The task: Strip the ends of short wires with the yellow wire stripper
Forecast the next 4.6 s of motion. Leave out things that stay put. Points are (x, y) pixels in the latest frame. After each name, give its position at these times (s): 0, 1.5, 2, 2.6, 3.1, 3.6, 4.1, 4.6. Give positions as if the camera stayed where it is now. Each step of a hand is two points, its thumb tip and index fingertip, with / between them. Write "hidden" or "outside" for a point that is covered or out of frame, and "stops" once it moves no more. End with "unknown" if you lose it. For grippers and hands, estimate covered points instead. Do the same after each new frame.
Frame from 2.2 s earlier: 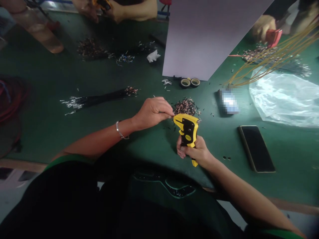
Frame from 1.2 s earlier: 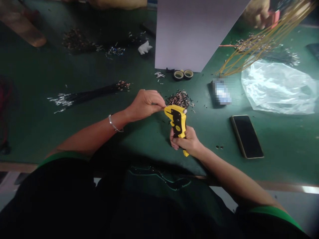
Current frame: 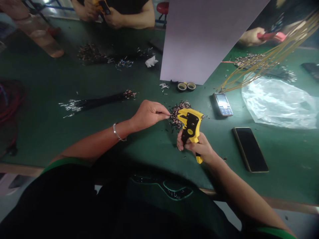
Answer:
yellow wire stripper: (191, 127) (214, 113) (190, 123) (187, 127) (185, 130) (184, 130) stops
short black wires: (170, 116) (171, 109) (162, 114) (166, 116) (167, 118) (166, 120) stops
left hand: (169, 116)/(170, 118) (170, 109)/(171, 109) (162, 114)/(163, 114) (162, 117)/(166, 118) (165, 119)/(166, 120) (165, 121)/(167, 123) stops
right hand: (185, 147)/(181, 138) (199, 134)/(196, 114) (184, 144)/(176, 126) (181, 151)/(171, 136) (179, 151)/(170, 138) (178, 151)/(171, 140) (178, 151)/(172, 142) (176, 150)/(175, 147)

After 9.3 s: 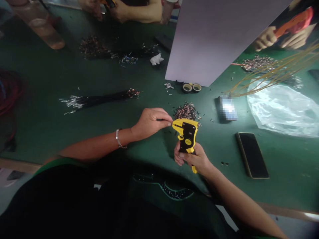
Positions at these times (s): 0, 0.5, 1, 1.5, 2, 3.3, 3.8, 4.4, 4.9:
yellow wire stripper: (188, 136) (188, 135) (187, 133) (186, 131) (191, 130) (191, 133) (189, 134) stops
short black wires: (172, 123) (172, 119) (171, 118) (171, 117) (170, 116) (175, 121) stops
left hand: (172, 123)/(173, 124) (168, 119)/(172, 121) (170, 117)/(171, 119) (170, 117)/(171, 119) (169, 117)/(170, 118) (172, 122)/(174, 122) stops
right hand: (179, 155)/(179, 152) (179, 151)/(181, 148) (178, 150)/(181, 146) (178, 148)/(182, 144) (182, 150)/(183, 143) (181, 155)/(179, 146) (180, 154)/(180, 148) (179, 153)/(180, 149) (179, 151)/(181, 146)

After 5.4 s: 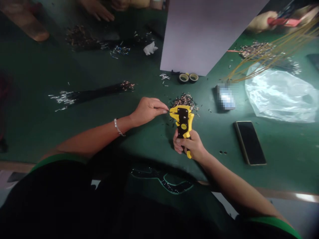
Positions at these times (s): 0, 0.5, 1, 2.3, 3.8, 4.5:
yellow wire stripper: (183, 122) (188, 123) (189, 124) (208, 116) (215, 113) (197, 123)
short black wires: (168, 111) (170, 111) (174, 112) (175, 124) (174, 129) (168, 109)
left hand: (169, 111)/(172, 111) (169, 112)/(171, 112) (171, 114)/(173, 113) (173, 127)/(175, 126) (173, 131)/(173, 131) (167, 111)/(168, 111)
right hand: (177, 141)/(180, 137) (181, 145)/(180, 138) (181, 147)/(177, 138) (193, 139)/(188, 124) (204, 139)/(196, 124) (190, 150)/(180, 133)

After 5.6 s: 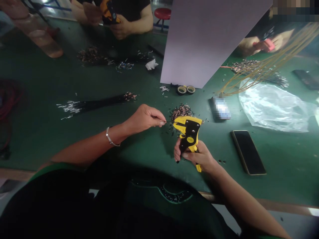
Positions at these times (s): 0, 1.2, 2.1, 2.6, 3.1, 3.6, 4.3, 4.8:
yellow wire stripper: (191, 134) (184, 133) (185, 130) (187, 131) (185, 132) (184, 134) (182, 132) (183, 130)
right hand: (183, 156)/(179, 148) (175, 150)/(178, 147) (176, 147)/(179, 142) (180, 152)/(178, 143) (179, 155)/(177, 146) (177, 154)/(177, 148) (174, 149)/(177, 145) (175, 148)/(178, 142)

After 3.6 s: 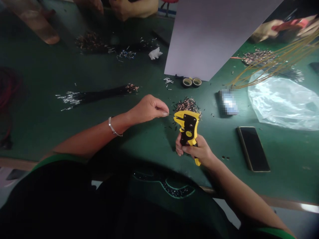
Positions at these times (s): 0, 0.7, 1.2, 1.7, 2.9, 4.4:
right hand: (181, 149)/(181, 143) (178, 144)/(180, 140) (179, 143)/(181, 137) (178, 142)/(181, 137) (182, 148)/(180, 139) (180, 150)/(179, 142)

